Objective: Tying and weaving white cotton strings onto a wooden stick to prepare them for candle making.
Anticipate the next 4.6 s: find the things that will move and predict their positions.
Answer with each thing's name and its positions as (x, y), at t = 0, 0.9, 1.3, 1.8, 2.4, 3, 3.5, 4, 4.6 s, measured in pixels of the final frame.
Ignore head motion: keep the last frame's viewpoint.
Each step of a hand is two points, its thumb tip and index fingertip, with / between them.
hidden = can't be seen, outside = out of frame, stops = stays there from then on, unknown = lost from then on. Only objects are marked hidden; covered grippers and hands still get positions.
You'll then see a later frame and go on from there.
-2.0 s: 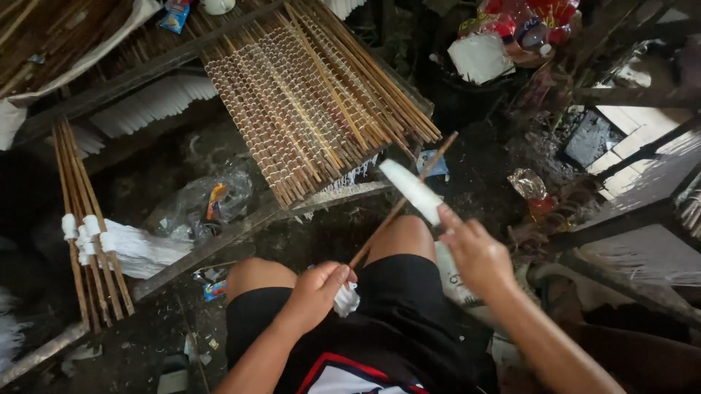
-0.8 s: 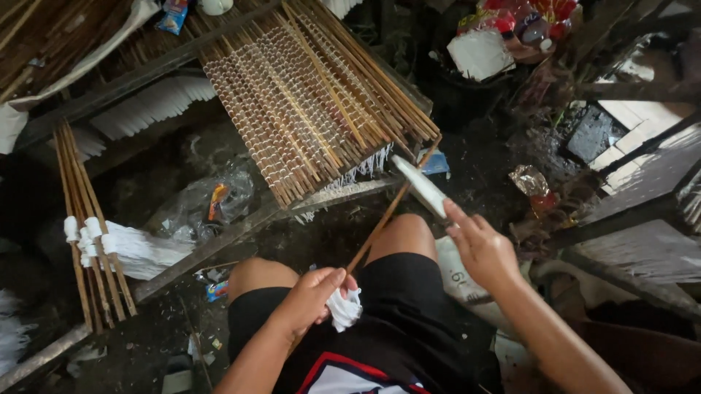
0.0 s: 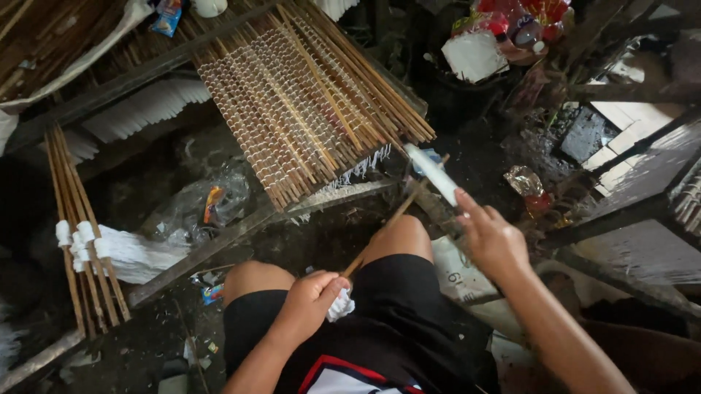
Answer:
large kitchen knife: (439, 180) (487, 162) (403, 210) (405, 208) (459, 174) (408, 200) (430, 187) (459, 175) (442, 177)
left hand: (342, 277)/(350, 285) (342, 283)/(352, 298) (343, 277)/(349, 299) (342, 280)/(348, 304) (341, 290)/(341, 317) (334, 284)/(336, 263) (335, 282)/(339, 264) (335, 280)/(336, 260) (337, 283)/(341, 264)
right hand: (464, 218)/(457, 193) (497, 204)/(499, 176) (446, 255)/(426, 217) (435, 242)/(428, 215) (476, 217)/(474, 188) (451, 242)/(438, 233) (458, 224)/(452, 204) (476, 221)/(475, 192) (466, 218)/(459, 191)

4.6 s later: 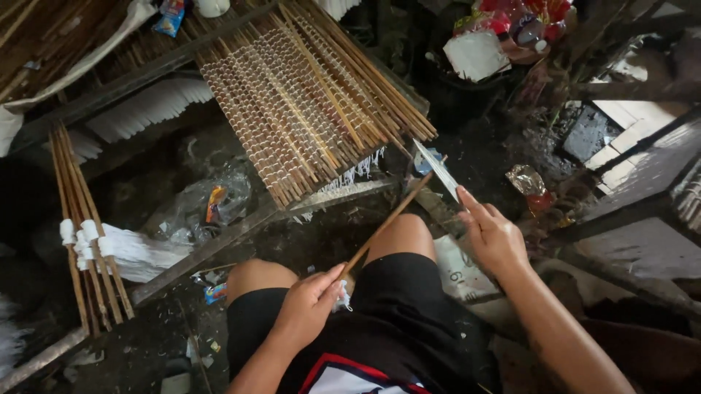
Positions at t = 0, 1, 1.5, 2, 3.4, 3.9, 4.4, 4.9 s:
large kitchen knife: (444, 175) (441, 181) (445, 166) (307, 98) (281, 147) (281, 147) (302, 111) (304, 115)
wooden stick with white cotton strings: (355, 258) (352, 262) (314, 259) (268, 252) (220, 268) (172, 241) (93, 235) (123, 222)
left hand: (340, 283)/(343, 263) (334, 286)/(339, 267) (293, 287)/(298, 278) (252, 294)/(260, 278) (98, 338)/(84, 328) (200, 257)/(217, 236) (106, 239)/(133, 239) (140, 244)/(166, 248)
right hand: (468, 216)/(460, 190) (462, 224)/(458, 195) (461, 198)/(463, 172) (320, 125)/(318, 107) (317, 225)/(302, 217) (283, 252)/(281, 244) (320, 138)/(325, 120) (325, 132)/(332, 109)

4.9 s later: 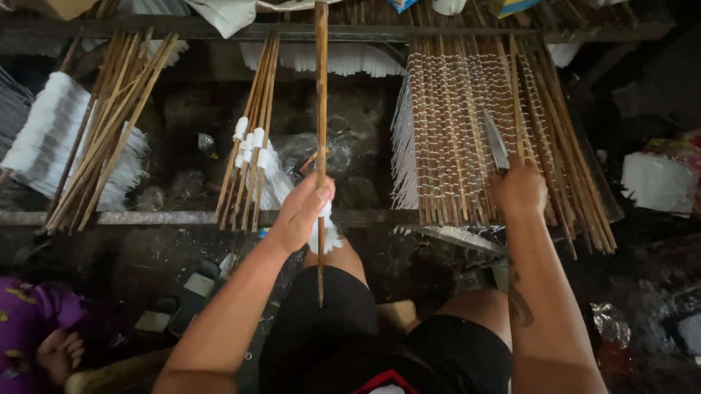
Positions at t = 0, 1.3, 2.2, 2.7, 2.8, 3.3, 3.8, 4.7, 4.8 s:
large kitchen knife: (499, 153) (634, 334) outside (690, 334) (603, 327) outside (636, 322) (689, 340) (623, 330)
wooden stick with white cotton strings: (322, 159) (546, 304) (530, 303) (531, 295) (527, 290) (529, 310) (523, 299) (514, 301) (510, 300)
left hand: (324, 185)/(334, 199) (535, 312)/(528, 311) (514, 311)/(512, 310) (518, 307)/(508, 297) (519, 302)/(512, 295) (516, 324)/(512, 313) (508, 308)/(504, 295) (497, 313)/(503, 297) (497, 313)/(502, 296)
right hand: (492, 174)/(511, 158) (592, 376)/(594, 350) (662, 362)/(678, 339) (647, 380)/(648, 361) (572, 378)/(567, 353) (682, 382)/(697, 361) (592, 363)/(608, 339) (637, 381)/(656, 360) (577, 368)/(588, 344)

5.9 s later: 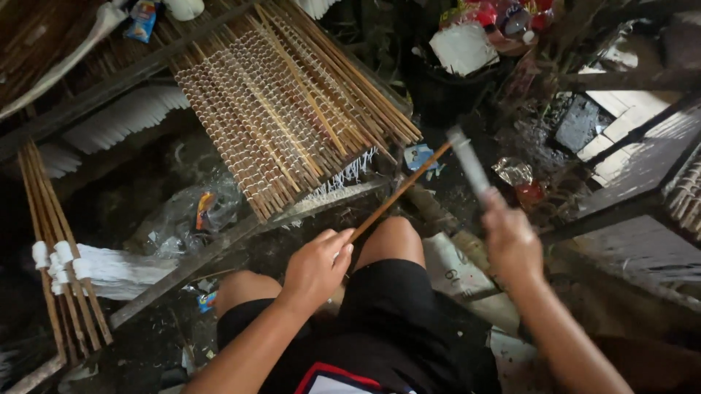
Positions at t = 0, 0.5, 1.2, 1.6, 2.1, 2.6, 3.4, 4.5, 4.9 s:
large kitchen knife: (473, 170) (411, 209) (422, 197) (408, 213) (481, 174) (485, 167) (476, 168) (420, 193) (409, 204)
wooden stick with white cotton strings: (358, 232) (358, 233) (352, 236) (349, 233) (346, 240) (345, 247) stops
left hand: (353, 248)/(355, 233) (353, 246)/(354, 233) (347, 252)/(351, 235) (346, 245)/(351, 227) (343, 250)/(349, 234) (345, 258)/(350, 241) (346, 258)/(355, 255) (348, 244)/(361, 251) (348, 242)/(359, 246)
right hand: (489, 217)/(487, 200) (437, 248)/(431, 223) (456, 242)/(448, 232) (441, 251)/(432, 232) (488, 210)/(490, 190) (493, 208)/(493, 185) (487, 218)/(487, 191) (443, 247)/(436, 223) (433, 246)/(423, 220)

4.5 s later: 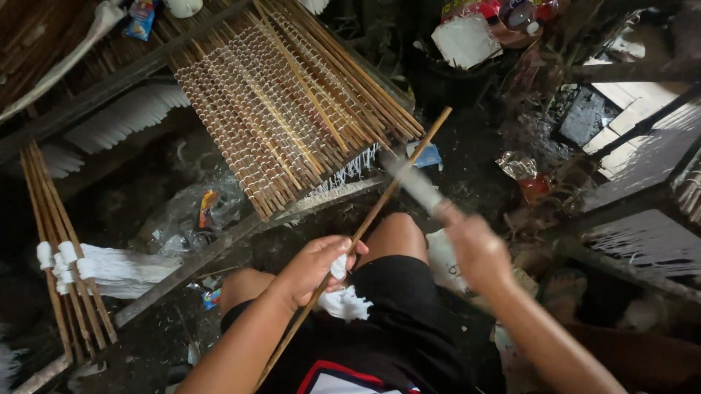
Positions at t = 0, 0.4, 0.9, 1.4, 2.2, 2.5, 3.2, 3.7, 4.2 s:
large kitchen knife: (421, 189) (410, 201) (382, 237) (445, 169) (426, 191) (385, 232) (396, 218) (478, 164) (450, 157)
wooden stick with white cotton strings: (350, 247) (349, 248) (345, 252) (344, 254) (348, 256) (345, 251) (342, 255) (343, 263) (339, 271)
left hand: (349, 242)/(362, 248) (349, 239)/(361, 244) (348, 241)/(359, 244) (354, 254)/(358, 249) (358, 251)/(367, 259) (354, 260)/(364, 252) (351, 272)/(359, 256) (341, 295)/(355, 278) (329, 295)/(340, 290)
right hand: (445, 243)/(437, 220) (434, 243)/(424, 216) (419, 271)/(409, 247) (466, 213)/(463, 203) (451, 235)/(448, 207) (420, 268)/(410, 240) (426, 260)/(415, 242) (488, 216)/(487, 189) (473, 200)/(467, 179)

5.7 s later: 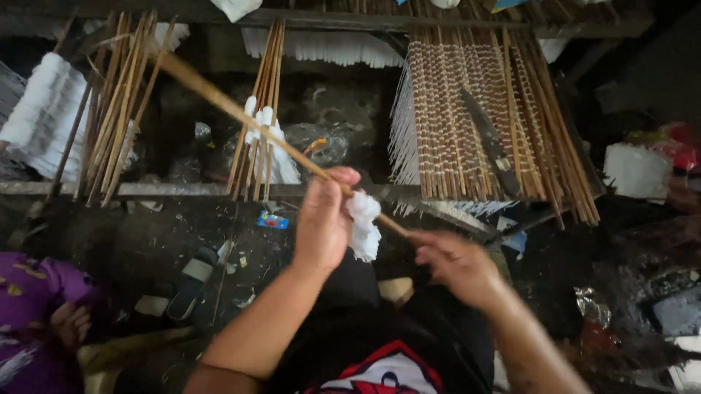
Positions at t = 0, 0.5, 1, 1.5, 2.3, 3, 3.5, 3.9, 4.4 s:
wooden stick with white cotton strings: (323, 175) (384, 215) (418, 201) (422, 181) (379, 210) (393, 234) (391, 239) (391, 238) (388, 243)
left hand: (329, 182)/(345, 181) (278, 186)/(278, 178) (338, 180)/(335, 169) (403, 183)/(412, 191) (368, 226)/(375, 216) (371, 242)/(377, 240) (381, 250)/(386, 243) (388, 256)/(389, 246) (397, 254)/(385, 253)
right hand: (423, 251)/(414, 234) (455, 246)/(451, 230) (428, 212)/(426, 196) (446, 190)/(432, 176) (399, 222)/(381, 201) (404, 244)/(389, 230) (398, 247)/(383, 234) (409, 238)/(391, 228) (415, 243)/(391, 210)

